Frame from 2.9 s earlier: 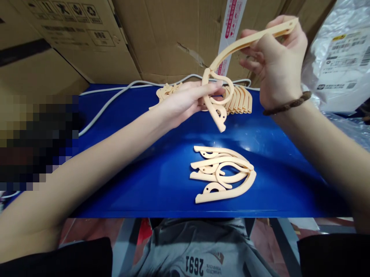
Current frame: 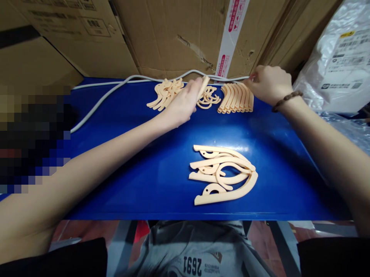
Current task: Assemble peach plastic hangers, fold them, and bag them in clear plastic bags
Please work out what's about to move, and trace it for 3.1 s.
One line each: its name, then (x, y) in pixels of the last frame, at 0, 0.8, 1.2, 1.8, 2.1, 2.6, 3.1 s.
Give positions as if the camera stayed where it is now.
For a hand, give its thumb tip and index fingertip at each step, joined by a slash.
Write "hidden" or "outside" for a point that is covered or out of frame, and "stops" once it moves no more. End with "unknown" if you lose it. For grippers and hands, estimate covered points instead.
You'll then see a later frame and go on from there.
peach plastic hanger arm: hidden (227, 73) (230, 79) (267, 39) (235, 46) (213, 89) (238, 64)
peach plastic hanger hook: hidden (198, 91) (198, 60) hidden hidden hidden hidden
small peach hanger clip piece: hidden (230, 94) (273, 119) (224, 112) (189, 71) (198, 92) (140, 81)
right hand: (242, 83)/(247, 82) (222, 74)/(223, 79) (229, 72)/(225, 86) (269, 29)/(258, 36) (247, 50)/(241, 39) (219, 92)/(219, 95) (240, 64)/(234, 81)

